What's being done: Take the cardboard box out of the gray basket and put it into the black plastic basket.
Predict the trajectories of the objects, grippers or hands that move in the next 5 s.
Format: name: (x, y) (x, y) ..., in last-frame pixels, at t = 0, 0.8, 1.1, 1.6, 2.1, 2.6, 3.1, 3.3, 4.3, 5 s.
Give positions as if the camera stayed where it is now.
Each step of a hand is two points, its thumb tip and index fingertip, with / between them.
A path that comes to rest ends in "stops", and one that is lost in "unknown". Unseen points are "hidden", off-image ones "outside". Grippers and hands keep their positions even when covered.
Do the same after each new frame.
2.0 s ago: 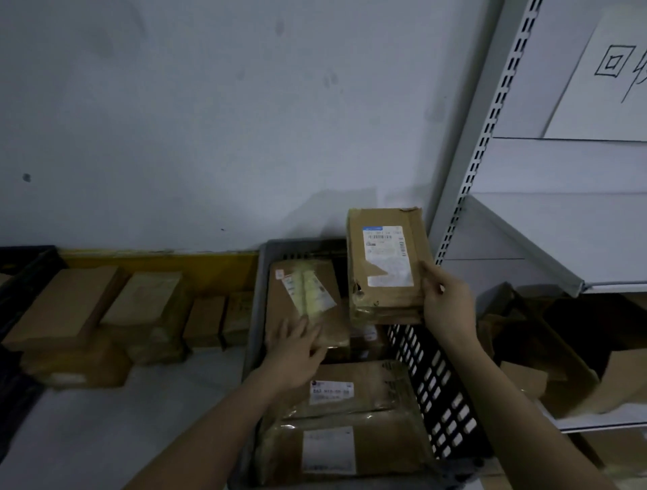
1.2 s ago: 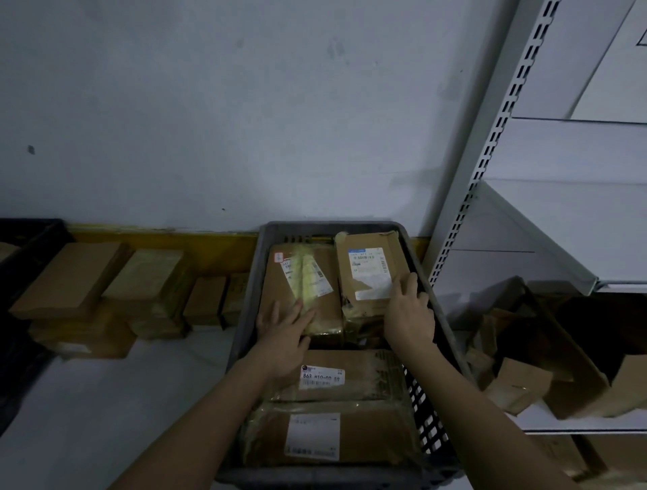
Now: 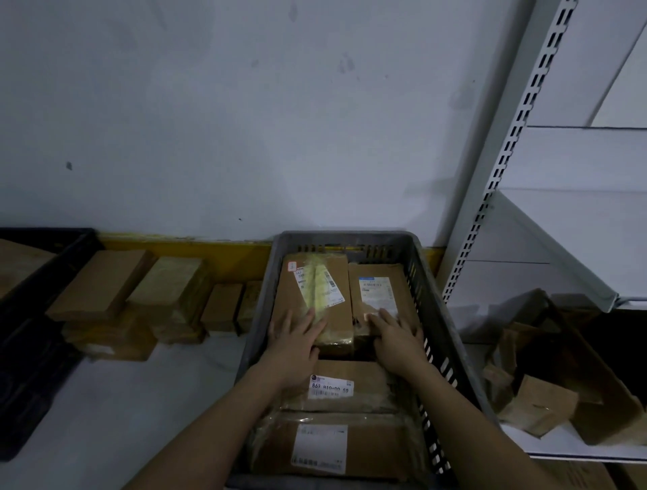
tape-wrapped box with yellowed label: (170, 289) (170, 289) (170, 289) (173, 280) (180, 273) (176, 253) (203, 243) (202, 259) (296, 257) (396, 279)
left hand: (319, 346)/(326, 313) (187, 309)/(183, 305) (130, 316)/(124, 309) (171, 291)/(158, 266) (170, 274)/(160, 261) (100, 251)/(138, 250) (145, 251)/(136, 227) (138, 258)/(143, 228) (249, 219)/(237, 201) (303, 337)/(307, 313)
right hand: (378, 338)/(369, 312) (239, 291)/(247, 303) (178, 299)/(191, 308) (183, 304)/(203, 308) (193, 293)/(216, 286) (168, 254)/(169, 257) (184, 254)/(209, 235) (193, 248)/(238, 213) (302, 260)/(313, 244) (405, 279)/(420, 274)

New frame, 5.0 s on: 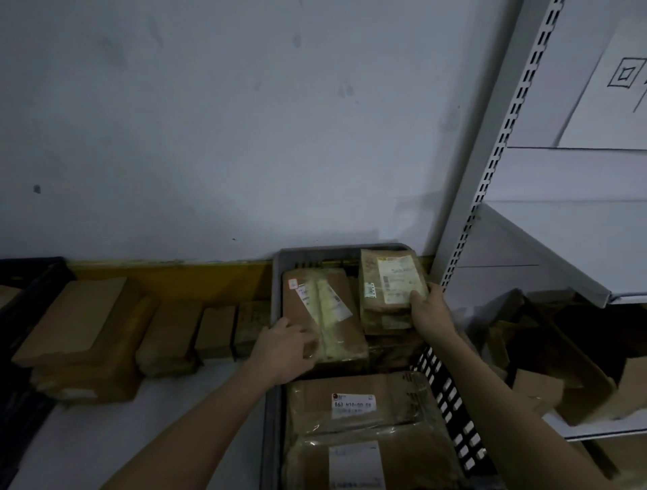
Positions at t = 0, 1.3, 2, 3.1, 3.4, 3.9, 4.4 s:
flat brown box with red stamp and sticker below label: (74, 320) (74, 320) (82, 313) (96, 281) (109, 282) (154, 282) (246, 269)
left hand: (319, 355)/(318, 331) (271, 313)/(260, 290) (73, 330)/(37, 316) (73, 274)/(72, 273) (82, 285)/(78, 281) (102, 296)/(116, 289) (219, 284)/(197, 271)
right hand: (414, 289)/(424, 283) (303, 276)/(314, 269) (111, 324)/(115, 334) (98, 314)/(96, 292) (113, 334)/(104, 293) (207, 292)/(209, 280) (298, 295)/(295, 290)

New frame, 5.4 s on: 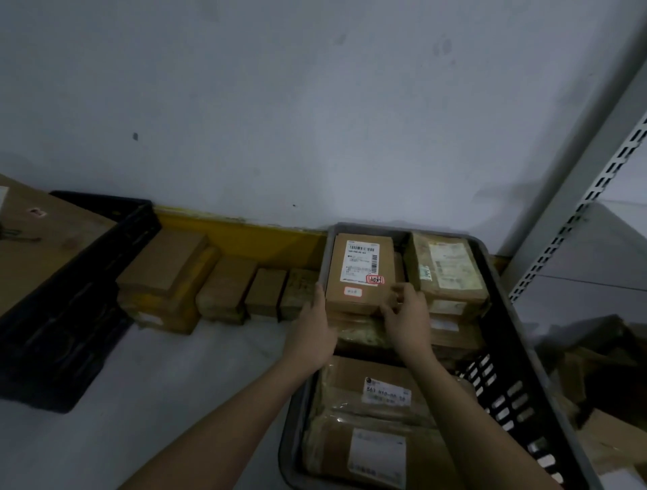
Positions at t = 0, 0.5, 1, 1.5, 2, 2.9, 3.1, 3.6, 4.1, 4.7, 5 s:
flat brown box with red stamp and sticker above label: (163, 261) (163, 261) (163, 261) (175, 263) (180, 262) (206, 244) (218, 236) (273, 240) (368, 262) (363, 266) (363, 265)
left hand: (328, 323)/(316, 276) (334, 320)/(316, 276) (231, 294)/(223, 284) (146, 282)/(132, 266) (137, 273)/(131, 265) (176, 254)/(177, 249) (182, 250)/(183, 243) (234, 257)/(236, 247) (341, 305)/(326, 282) (326, 336)/(320, 282) (326, 334)/(320, 281)
right hand: (384, 302)/(391, 289) (378, 292)/(379, 279) (248, 282)/(253, 265) (168, 285)/(179, 292) (166, 271)/(173, 274) (178, 291)/(173, 274) (208, 280)/(210, 261) (307, 277)/(311, 262) (398, 288)/(405, 280) (374, 300)/(387, 273) (375, 301)/(389, 271)

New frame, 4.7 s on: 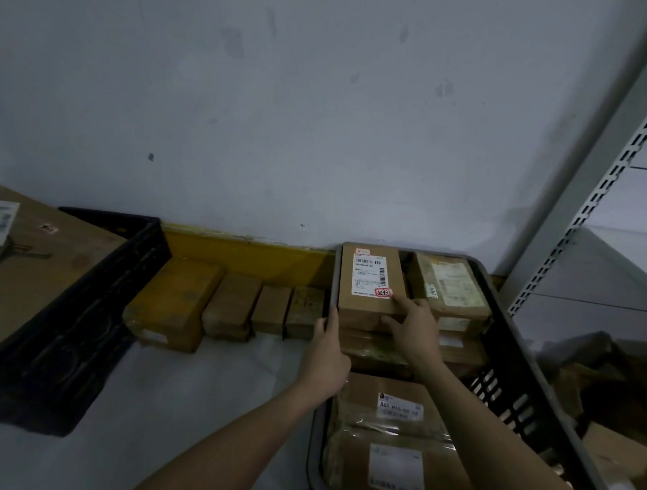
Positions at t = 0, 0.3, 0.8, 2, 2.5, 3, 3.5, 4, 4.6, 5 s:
large yellow-taped box: (175, 303) (175, 303) (175, 303) (172, 292) (160, 316) (148, 369) (178, 310) (213, 303) (189, 300) (234, 298)
left hand: (341, 352)/(334, 299) (340, 350)/(333, 298) (347, 325)/(340, 302) (188, 308)/(171, 283) (180, 342)/(161, 310) (127, 373)/(107, 363) (75, 296)/(119, 304) (137, 367)/(157, 291) (128, 303)/(138, 271) (179, 282)/(197, 236)
right hand: (384, 317)/(395, 291) (386, 318)/(398, 289) (372, 299)/(370, 292) (199, 326)/(212, 330) (185, 336)/(197, 335) (180, 374)/(183, 369) (210, 354)/(225, 308) (266, 294)/(249, 294) (251, 299)/(246, 299) (304, 278)/(311, 264)

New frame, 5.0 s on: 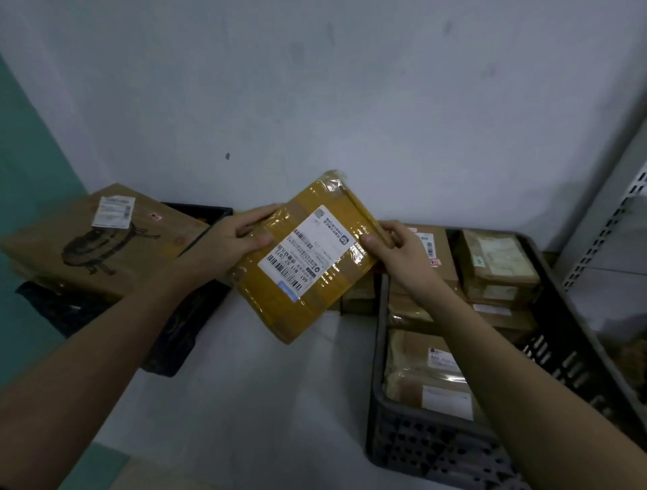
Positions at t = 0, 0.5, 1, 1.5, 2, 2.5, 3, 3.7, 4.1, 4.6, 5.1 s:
large yellow-taped box: (307, 257) (408, 224) (474, 331) (461, 351) (465, 356) stops
small taped brown box with white label: (291, 288) (291, 288) (291, 288) (291, 288) (291, 288) (291, 288) (292, 290) (291, 237) (314, 197) (327, 179) (413, 164)
left hand: (275, 234)/(285, 202) (371, 228)/(336, 176) (439, 273)/(426, 248) (436, 316)/(422, 272) (406, 255)/(397, 253) (267, 264)/(262, 260) (274, 290)/(276, 292) (270, 260)/(259, 231) (257, 196)/(240, 181) (307, 188)/(289, 169) (403, 167)/(381, 156)
right hand: (364, 236)/(369, 227) (483, 234)/(495, 238) (569, 312)/(576, 325) (534, 348)/(548, 347) (477, 263)/(490, 262) (293, 262)/(298, 266) (281, 290)/(301, 295) (269, 231)/(294, 234) (325, 213)/(320, 204) (374, 181)/(375, 179) (446, 176)/(450, 175)

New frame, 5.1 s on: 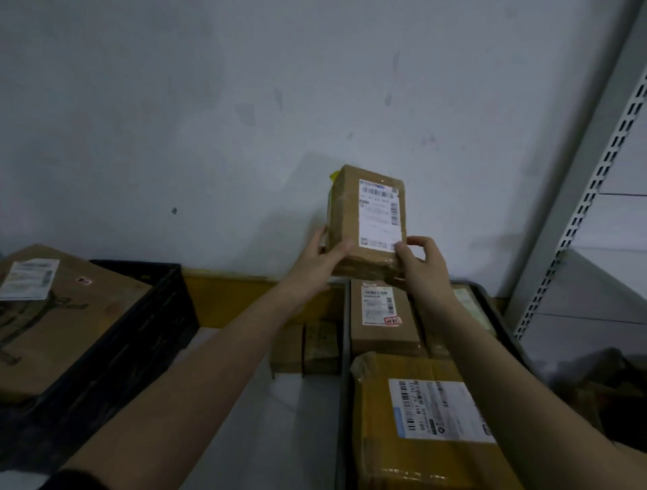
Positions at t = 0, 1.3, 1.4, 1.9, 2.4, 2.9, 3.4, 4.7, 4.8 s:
small taped brown box with white label: (368, 221) (381, 283) stops
tiny brown box with handwritten label: (287, 349) (287, 349) (287, 349) (283, 344) (262, 358) (209, 374) (213, 337) (453, 285) (452, 286)
left hand: (356, 238)/(334, 222) (294, 316)/(283, 299) (263, 328)/(253, 317) (224, 399)/(221, 382) (227, 426)/(226, 399) (197, 358)/(196, 360) (183, 315)/(188, 310) (424, 371)/(425, 348) (410, 350)/(414, 329)
right hand: (400, 243)/(403, 239) (317, 224)/(319, 236) (288, 248)/(293, 258) (265, 348)/(295, 331) (241, 378)/(264, 355) (229, 366)/(228, 374) (229, 343)/(230, 339) (466, 293)/(468, 291) (473, 287)/(486, 292)

